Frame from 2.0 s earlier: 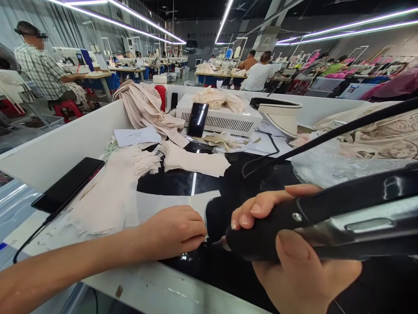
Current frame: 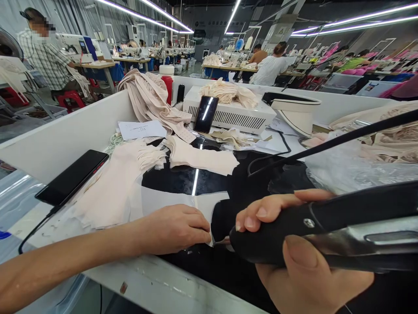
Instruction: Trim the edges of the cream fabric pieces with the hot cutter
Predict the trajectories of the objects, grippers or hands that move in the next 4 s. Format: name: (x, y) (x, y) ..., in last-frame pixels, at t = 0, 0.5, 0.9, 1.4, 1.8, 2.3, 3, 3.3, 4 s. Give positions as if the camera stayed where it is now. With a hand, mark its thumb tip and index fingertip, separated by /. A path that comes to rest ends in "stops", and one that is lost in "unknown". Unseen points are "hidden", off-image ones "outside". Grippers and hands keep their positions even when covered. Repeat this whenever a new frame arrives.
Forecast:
black hot cutter: (343, 230) (347, 231) (347, 231) (345, 231) (347, 231) (376, 228) (385, 228) (381, 227) (362, 228)
left hand: (203, 234)/(209, 244) (201, 233)/(206, 246) (199, 232)/(206, 246) (200, 234)/(211, 245) (200, 234)/(210, 245) (202, 235)/(214, 246) (201, 236)/(213, 246) (201, 234)/(215, 246) (192, 234)/(205, 245)
right hand: (280, 223)/(299, 195) (280, 221)/(300, 195) (280, 222)/(300, 196) (281, 224)/(300, 195) (286, 227)/(305, 197) (288, 221)/(305, 194) (290, 219)/(306, 194) (289, 220)/(304, 195) (273, 223)/(291, 198)

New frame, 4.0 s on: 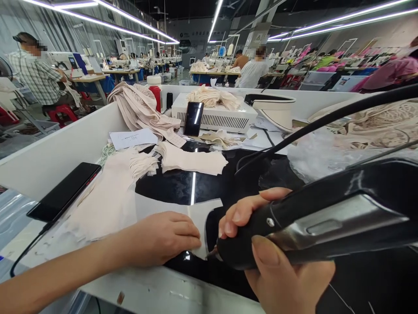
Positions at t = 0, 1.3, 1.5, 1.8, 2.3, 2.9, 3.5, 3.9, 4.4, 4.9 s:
black hot cutter: (323, 220) (362, 191) (361, 192) (361, 193) (378, 188) (359, 192) (376, 199) (385, 206) (371, 197) (372, 206)
cream fabric piece: (180, 212) (166, 225) (166, 226) (165, 226) (164, 226) (164, 227) (163, 227) stops
left hand: (188, 242)/(201, 251) (222, 235)/(221, 234) (223, 235)/(221, 234) (222, 235)/(221, 233) (221, 236)/(219, 232) (222, 236)/(222, 232) (220, 238)/(221, 235) (202, 239)/(207, 241) (203, 239)/(208, 246) (203, 240)/(216, 243)
right hand: (250, 223)/(266, 197) (278, 190)/(300, 177) (275, 191)/(299, 177) (279, 193)/(299, 179) (295, 191)/(306, 176) (284, 191)/(298, 179) (289, 200)/(303, 184) (292, 205)/(309, 188) (289, 198)/(306, 182) (288, 204)/(307, 186)

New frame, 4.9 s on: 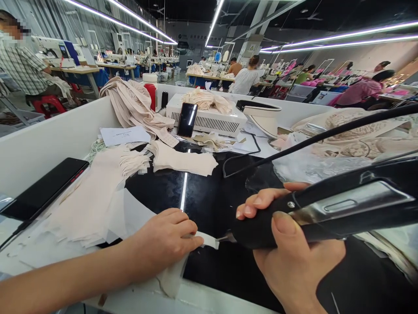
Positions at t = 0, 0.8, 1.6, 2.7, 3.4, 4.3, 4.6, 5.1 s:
black hot cutter: (336, 206) (310, 189) (343, 202) (340, 212) (349, 236) (323, 210) (315, 207) (290, 193)
left hand: (190, 238)/(202, 241) (192, 241)/(202, 243) (188, 239)/(199, 244) (177, 235)/(197, 233) (166, 239)/(178, 250) (196, 290)/(197, 247) (196, 293)/(199, 251) (188, 290)/(199, 252)
right hand: (268, 204)/(285, 187) (246, 190)/(262, 178) (270, 203)/(279, 186) (264, 209)/(279, 194) (270, 226)/(287, 207) (253, 205)/(270, 190) (247, 210)/(264, 191) (234, 197)/(248, 184)

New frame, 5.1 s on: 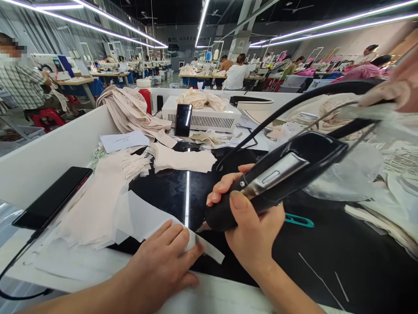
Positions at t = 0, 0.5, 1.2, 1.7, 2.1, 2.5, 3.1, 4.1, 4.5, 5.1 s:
black hot cutter: (276, 177) (273, 179) (253, 172) (242, 169) (288, 166) (299, 194) (305, 201) (303, 201) (301, 200) (288, 203)
cream fabric piece: (158, 222) (158, 221) (157, 220) (156, 221) (156, 222) (173, 223) (173, 222) (168, 218) stops
left hand: (198, 283)/(204, 245) (202, 275)/(203, 243) (202, 275)/(202, 244) (204, 275)/(203, 243) (170, 236)/(189, 242) (175, 215)/(179, 216) (178, 215)/(175, 219) (193, 243)/(196, 242) stops
right hand: (228, 185)/(241, 173) (216, 188)/(238, 174) (208, 181)/(225, 174) (201, 178)/(217, 172) (227, 175)/(247, 164) (256, 200)/(265, 177) (248, 208)/(257, 187) (251, 210)/(260, 188) (247, 208)/(259, 187) (243, 206)/(255, 184)

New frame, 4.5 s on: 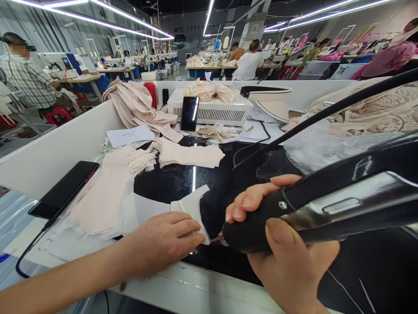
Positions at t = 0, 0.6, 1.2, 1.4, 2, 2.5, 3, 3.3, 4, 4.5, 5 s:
black hot cutter: (333, 201) (316, 203) (316, 191) (318, 190) (324, 188) (307, 199) (320, 198) (317, 198) (319, 190) (325, 190) (318, 197)
cream fabric piece: (173, 212) (173, 211) (173, 215) (175, 215) (175, 219) (173, 233) (176, 228) (182, 228) (185, 233) (185, 239) (190, 260)
left hand: (197, 242)/(204, 239) (197, 243)/(205, 240) (197, 250)/(206, 246) (196, 251)/(207, 247) (199, 259)/(209, 252) (209, 270)/(211, 252) (210, 258)/(211, 251) (201, 252)/(205, 244) (197, 253)/(207, 249) (201, 260)/(207, 254) (196, 247)/(209, 244)
right hand: (263, 208)/(276, 184) (258, 205)/(272, 181) (257, 195)/(271, 174) (254, 194)/(273, 174) (250, 189)/(270, 171) (257, 202)/(271, 178) (256, 201)/(272, 180) (260, 206)/(273, 181) (260, 192)/(275, 172) (250, 195)/(271, 175) (253, 201)/(271, 179)

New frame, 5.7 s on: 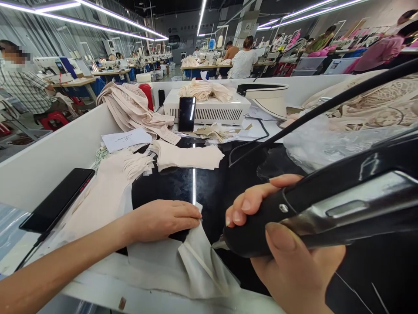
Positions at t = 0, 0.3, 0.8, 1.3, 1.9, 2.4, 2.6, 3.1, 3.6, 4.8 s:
black hot cutter: (333, 202) (333, 203) (331, 198) (330, 198) (330, 197) (330, 187) (333, 188) (333, 180) (298, 159) (331, 155)
cream fabric piece: (186, 257) (186, 258) (185, 258) (186, 260) (187, 260) (187, 267) (188, 268) (192, 276) (185, 256) (184, 249)
teal thread snips: (351, 269) (351, 269) (351, 269) (351, 269) (351, 269) (351, 269) (351, 269) (351, 269) (351, 269) (322, 230)
left hand: (184, 222)/(200, 228) (183, 224)/(198, 229) (184, 232)/(198, 231) (185, 234)/(198, 239) (187, 239)/(203, 244) (187, 242)/(206, 249) (191, 244)/(210, 250) (195, 252)/(210, 258) (174, 231)/(204, 234) (207, 235)/(195, 232)
right hand: (266, 211)/(276, 183) (262, 210)/(274, 185) (257, 209)/(274, 184) (260, 209)/(274, 183) (262, 211)/(275, 184) (260, 204)/(274, 177) (254, 201)/(270, 177) (250, 193)/(270, 176) (233, 171)/(252, 157) (316, 229)/(308, 230)

